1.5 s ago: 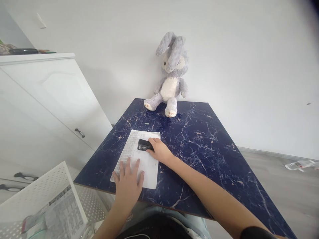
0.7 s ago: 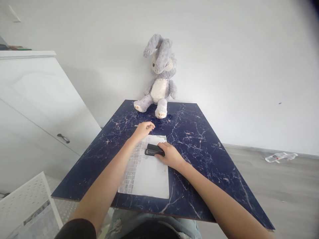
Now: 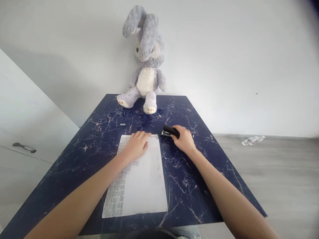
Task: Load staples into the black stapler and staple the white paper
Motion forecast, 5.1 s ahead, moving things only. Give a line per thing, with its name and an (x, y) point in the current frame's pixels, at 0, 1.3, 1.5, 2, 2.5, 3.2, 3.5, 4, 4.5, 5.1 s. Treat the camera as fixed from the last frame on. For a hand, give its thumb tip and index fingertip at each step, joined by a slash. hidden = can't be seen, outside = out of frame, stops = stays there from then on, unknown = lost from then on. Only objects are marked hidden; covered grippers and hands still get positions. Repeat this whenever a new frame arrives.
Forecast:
black stapler: (170, 132) (167, 138) (166, 138) (167, 137) (168, 137) (174, 131) (156, 147) (155, 147) (153, 149) (155, 151)
white paper: (138, 172) (138, 175) (138, 175) (138, 175) (139, 174) (141, 174) (144, 175) (150, 169) stops
left hand: (147, 141)/(151, 135) (150, 149)/(165, 145) (150, 149)/(163, 144) (154, 152)/(158, 147) (151, 148)/(154, 141) (153, 147)/(157, 139) (144, 159)/(151, 144) (146, 157)/(153, 141) (145, 156)/(153, 143) (142, 145)/(150, 143)
right hand: (174, 135)/(172, 129) (166, 138)/(164, 135) (163, 138)/(163, 135) (164, 138)/(164, 134) (164, 138)/(164, 134) (174, 130)/(175, 128) (154, 147)/(154, 142) (153, 148)/(152, 142) (150, 152)/(147, 143) (170, 150)/(157, 144)

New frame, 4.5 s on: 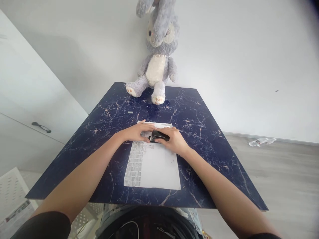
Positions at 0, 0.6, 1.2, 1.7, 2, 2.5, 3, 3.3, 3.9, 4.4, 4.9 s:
black stapler: (159, 137) (162, 138) (163, 137) (162, 138) (162, 137) (162, 137) (162, 137) (162, 137) (162, 137) (157, 126) (163, 123)
left hand: (151, 143)/(159, 132) (149, 132)/(156, 131) (144, 126)/(153, 127) (143, 127)/(153, 127) (143, 127)/(153, 127) (146, 119)/(153, 120) (146, 119)/(153, 121) (147, 119)/(153, 121) (146, 118)/(152, 119) (139, 114)/(154, 116) (145, 118)/(149, 116)
right hand: (156, 140)/(154, 130) (176, 139)/(164, 133) (177, 139)/(165, 133) (176, 139)/(164, 132) (176, 139)/(164, 132) (177, 139)/(164, 132) (177, 139)/(164, 133) (176, 138)/(163, 130) (165, 144)/(159, 135) (167, 134)/(157, 130) (173, 128)/(166, 121)

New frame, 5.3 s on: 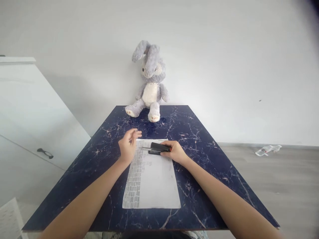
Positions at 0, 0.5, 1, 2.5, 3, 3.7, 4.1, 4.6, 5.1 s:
black stapler: (160, 148) (160, 148) (161, 148) (160, 148) (160, 148) (161, 147) (161, 152) (169, 137) (176, 137)
strip of staples: (129, 132) (129, 132) hidden (146, 147) (145, 147) hidden hidden hidden hidden
strip of staples: (154, 139) (167, 137) (178, 136) stops
left hand: (137, 134)/(137, 130) (157, 155)/(155, 154) (131, 135)/(132, 130) (153, 150)/(150, 150) (152, 151)/(150, 150) (143, 152)/(146, 149) (152, 157)/(152, 145) (155, 148)/(155, 136) (153, 154)/(160, 145)
right hand: (161, 154)/(159, 148) (160, 149)/(157, 151) (180, 135)/(181, 136) (160, 152)/(158, 146) (160, 153)/(158, 147) (161, 151)/(159, 146) (160, 156)/(158, 149) (167, 141)/(168, 136) (175, 140)/(175, 136)

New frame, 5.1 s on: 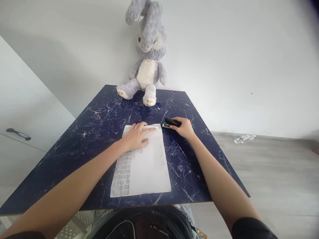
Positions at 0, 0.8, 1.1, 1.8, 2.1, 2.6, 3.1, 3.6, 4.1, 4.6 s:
black stapler: (171, 123) (166, 127) (164, 127) (165, 128) (164, 128) (167, 128) (159, 131) (162, 139) (176, 141) (177, 141)
white paper: (142, 158) (142, 162) (142, 163) (142, 163) (142, 163) (143, 163) (143, 164) (161, 161) (172, 159) (172, 158)
left hand: (147, 140)/(155, 130) (150, 145)/(162, 137) (150, 145)/(162, 137) (149, 145)/(162, 137) (150, 145)/(162, 137) (150, 145)/(162, 137) (140, 126)/(146, 125) (140, 128)/(144, 127) (154, 142)/(156, 137) (154, 142)/(155, 137)
right hand: (171, 126)/(171, 122) (167, 120)/(168, 129) (166, 122)/(167, 129) (167, 122)/(168, 129) (166, 123)/(168, 130) (164, 128)/(166, 127) (157, 130)/(161, 131) (164, 143)/(166, 141) (176, 146)/(174, 140) (176, 124)/(171, 123)

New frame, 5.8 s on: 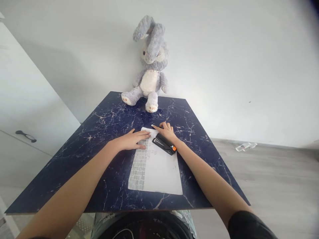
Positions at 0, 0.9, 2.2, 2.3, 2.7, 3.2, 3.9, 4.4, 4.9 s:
black stapler: (164, 144) (164, 144) (153, 140) (154, 141) (154, 140) (154, 140) (153, 132) (152, 135) (157, 141)
white paper: (156, 160) (145, 158) stops
left hand: (147, 147)/(153, 136) (75, 116)/(72, 114) (144, 127)/(148, 129) (144, 128)/(148, 129) (143, 127)/(148, 129) (135, 123)/(144, 130) (145, 126)/(147, 125) (130, 116)/(127, 112) (156, 142)/(161, 137)
right hand: (158, 132)/(153, 126) (122, 119)/(119, 120) (157, 142)/(152, 133) (164, 137)/(156, 130) (167, 141)/(156, 131) (165, 141)/(155, 134) (160, 137)/(152, 135) (155, 142)/(154, 137) (157, 138)/(157, 129)

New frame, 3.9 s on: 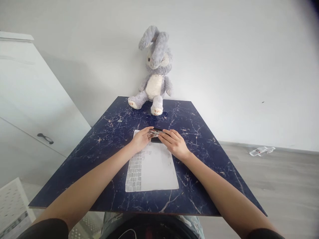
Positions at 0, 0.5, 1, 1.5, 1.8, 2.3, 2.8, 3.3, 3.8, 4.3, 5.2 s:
black stapler: (159, 135) (158, 138) (162, 143) (161, 142) (156, 140) (156, 140) (154, 138) (155, 140) (155, 141) (155, 140) (156, 146)
strip of staples: hidden hidden hidden hidden hidden hidden (140, 125) (140, 137) (141, 137) hidden hidden
left hand: (150, 128)/(153, 128) (136, 119)/(134, 115) (162, 144)/(166, 139) (161, 144)/(160, 137) (120, 120)/(120, 116) (124, 124)/(124, 124) (143, 126)/(143, 125) (146, 141)/(147, 138) (147, 142)/(147, 139) (146, 143)/(148, 140) (152, 148)/(150, 141)
right hand: (166, 140)/(157, 137) (160, 144)/(159, 139) (162, 140)/(162, 132) (166, 136)/(164, 137) (190, 127)/(187, 128) (188, 126)/(184, 126) (155, 144)/(154, 137) (157, 145)/(154, 138) (157, 145)/(155, 138) (158, 145)/(154, 138) (156, 152)/(153, 143)

